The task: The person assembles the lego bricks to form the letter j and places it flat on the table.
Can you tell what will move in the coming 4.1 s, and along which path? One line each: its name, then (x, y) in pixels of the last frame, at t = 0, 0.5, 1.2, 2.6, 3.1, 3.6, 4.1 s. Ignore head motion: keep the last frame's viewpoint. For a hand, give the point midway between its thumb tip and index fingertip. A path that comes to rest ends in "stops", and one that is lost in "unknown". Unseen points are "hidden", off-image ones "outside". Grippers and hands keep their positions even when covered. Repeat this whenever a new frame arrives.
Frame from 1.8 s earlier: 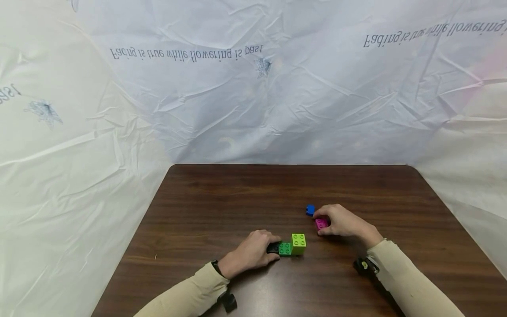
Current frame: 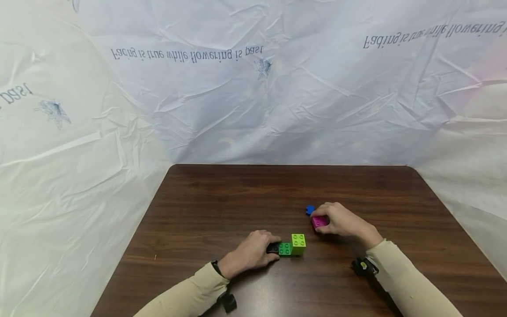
pink square lego brick: (319, 222) (318, 220) (314, 218) (303, 226) (302, 227) (301, 228) (300, 233)
right hand: (316, 225) (314, 223) (310, 223) (299, 230) (298, 232) (297, 233) (297, 240)

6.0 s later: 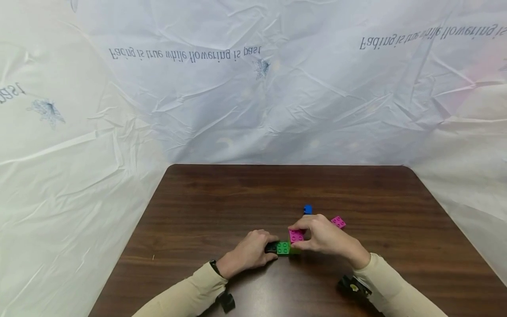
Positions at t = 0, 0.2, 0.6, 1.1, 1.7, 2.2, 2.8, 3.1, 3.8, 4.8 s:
right hand: (292, 242) (292, 242) (291, 242) (291, 241) (291, 242) (291, 241) (291, 236) (293, 230) (301, 217) (321, 208)

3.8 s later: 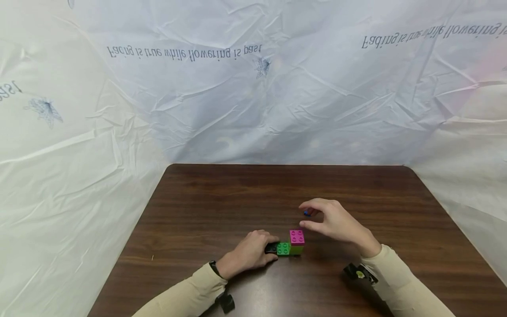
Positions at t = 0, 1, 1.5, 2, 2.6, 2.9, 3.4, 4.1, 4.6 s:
pink square lego brick: (340, 223) (340, 223) (340, 223) (340, 223) (340, 223) (339, 223) (339, 223) (335, 218) (329, 211)
right hand: (302, 218) (322, 209) (332, 213) (338, 219) (338, 221) (337, 224) (338, 225) (334, 220) (328, 214)

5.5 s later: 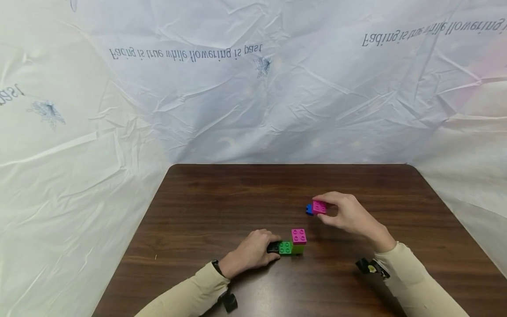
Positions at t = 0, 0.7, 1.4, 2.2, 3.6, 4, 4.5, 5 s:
pink square lego brick: (319, 208) (312, 210) (305, 217) (301, 225) (300, 232) stops
right hand: (319, 209) (312, 213) (304, 221) (300, 229) (299, 236) stops

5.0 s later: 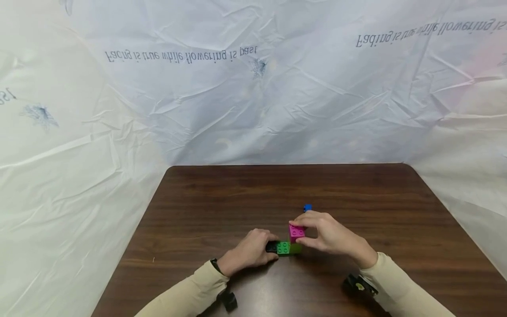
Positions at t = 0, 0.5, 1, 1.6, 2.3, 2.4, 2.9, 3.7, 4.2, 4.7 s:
pink square lego brick: (294, 240) (294, 232) (292, 225) (291, 223) (289, 218) (289, 217) (288, 215) (287, 219) stops
pink square lego brick: (297, 232) (295, 223) (293, 217) (292, 214) (290, 210) (290, 209) (289, 208) (287, 212) stops
left hand: (282, 251) (282, 250) (281, 245) (281, 242) (278, 242) (278, 241) (277, 240) (276, 245) stops
right hand: (295, 235) (294, 227) (291, 222) (290, 216) (291, 212) (291, 211) (289, 210) (288, 214) (288, 217) (288, 219)

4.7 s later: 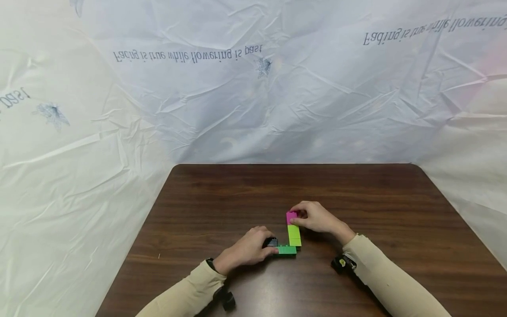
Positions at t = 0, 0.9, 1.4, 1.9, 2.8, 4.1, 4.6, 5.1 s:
right hand: (292, 219) (292, 220) (294, 218) (301, 205) (312, 202) (315, 209) (313, 212) (310, 213)

